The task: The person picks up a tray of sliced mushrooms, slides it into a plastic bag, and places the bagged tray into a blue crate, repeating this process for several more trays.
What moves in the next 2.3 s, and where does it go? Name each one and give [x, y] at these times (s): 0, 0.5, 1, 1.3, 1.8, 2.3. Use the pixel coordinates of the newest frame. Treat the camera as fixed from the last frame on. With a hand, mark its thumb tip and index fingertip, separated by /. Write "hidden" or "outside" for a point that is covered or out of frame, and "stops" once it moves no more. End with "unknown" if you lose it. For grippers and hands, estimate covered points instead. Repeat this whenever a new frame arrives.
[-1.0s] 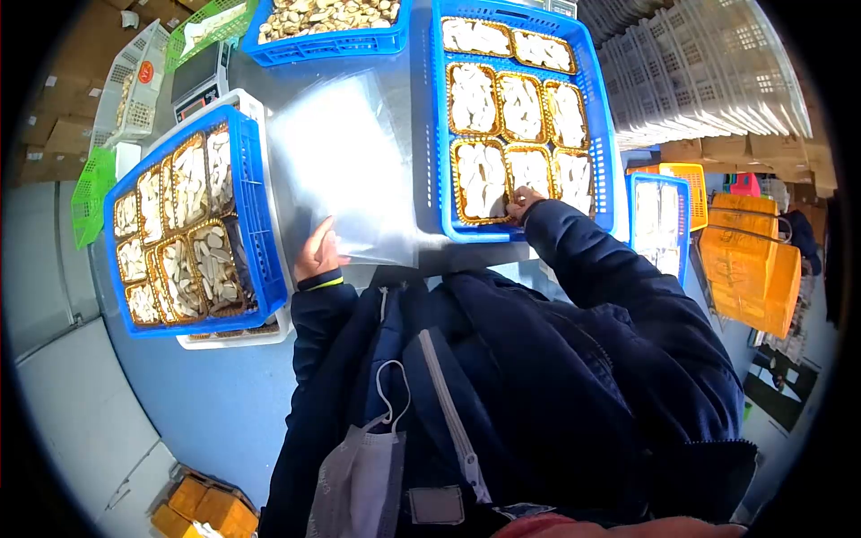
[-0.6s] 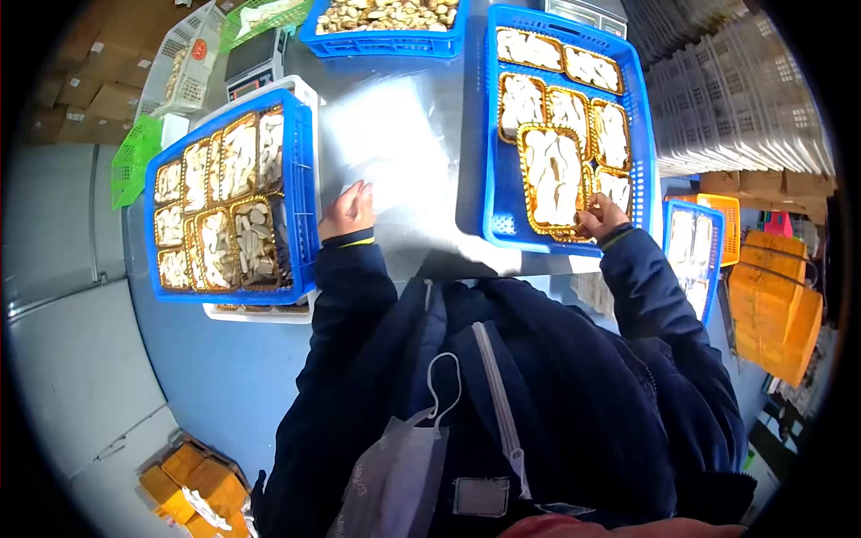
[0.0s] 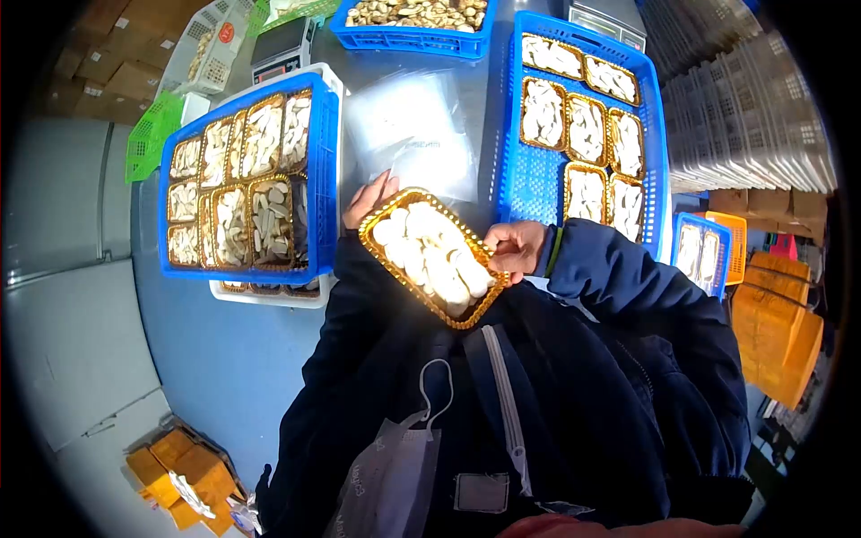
gold tray of sliced mushrooms: [432, 257] [455, 210] [454, 215] [457, 213] [458, 215] [470, 193]
clear plastic bag with white label: [410, 141] [405, 150] [406, 150] [411, 147] [428, 143] [433, 152]
left hand: [395, 186]/[386, 172] [416, 221]/[414, 184] [387, 207]/[364, 196] [405, 210]/[361, 179] [411, 186]/[440, 162] [455, 213]/[469, 199]
right hand: [491, 265]/[487, 259] [501, 237]/[503, 232] [509, 234]/[509, 230] [509, 234]/[512, 229] [513, 234]/[513, 229] [528, 218]/[527, 216]

